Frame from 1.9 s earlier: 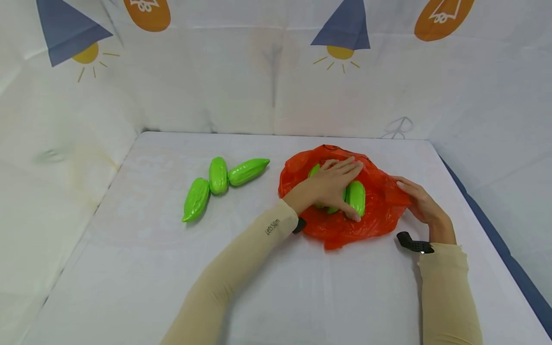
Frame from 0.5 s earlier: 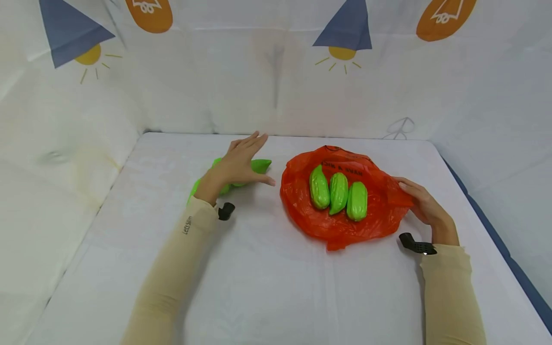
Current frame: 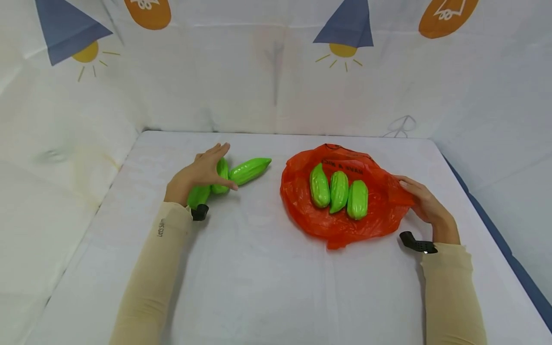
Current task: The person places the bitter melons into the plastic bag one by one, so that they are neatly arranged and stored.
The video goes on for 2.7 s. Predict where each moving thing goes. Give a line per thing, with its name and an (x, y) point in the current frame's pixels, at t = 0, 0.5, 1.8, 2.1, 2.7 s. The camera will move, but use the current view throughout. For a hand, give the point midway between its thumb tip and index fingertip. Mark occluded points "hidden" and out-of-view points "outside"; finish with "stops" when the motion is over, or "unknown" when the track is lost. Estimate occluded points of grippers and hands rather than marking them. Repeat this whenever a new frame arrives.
green bitter melon: (221, 176) (220, 175) (228, 167) (236, 168) (249, 162)
left hand: (232, 165) (223, 171) (229, 167) (236, 167) (248, 162)

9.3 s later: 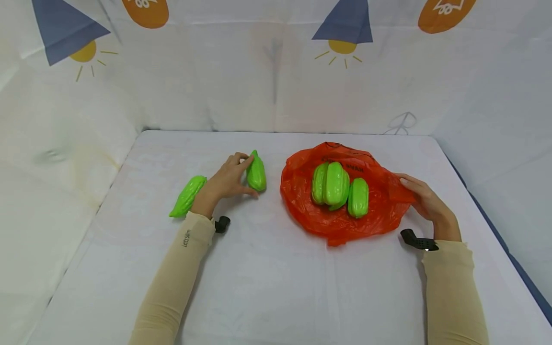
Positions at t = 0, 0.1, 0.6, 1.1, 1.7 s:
green bitter melon: (256, 172) (257, 172) (256, 174) (263, 170) (295, 153)
left hand: (256, 176) (256, 176) (258, 177) (265, 174) (299, 158)

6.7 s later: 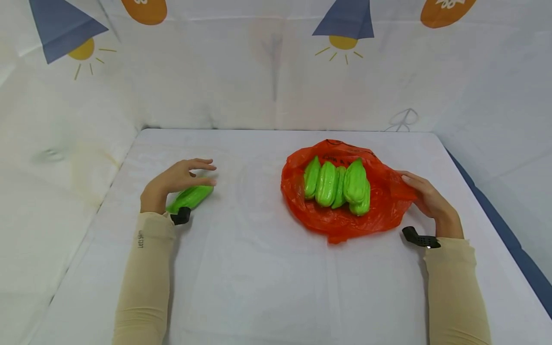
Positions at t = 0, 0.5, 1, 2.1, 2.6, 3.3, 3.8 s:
green bitter melon: (191, 197) (192, 196) (200, 188) (209, 175) (213, 173) (228, 169) (245, 160)
left hand: (213, 176) (210, 185) (210, 175) (208, 174) (210, 172) (224, 167) (241, 160)

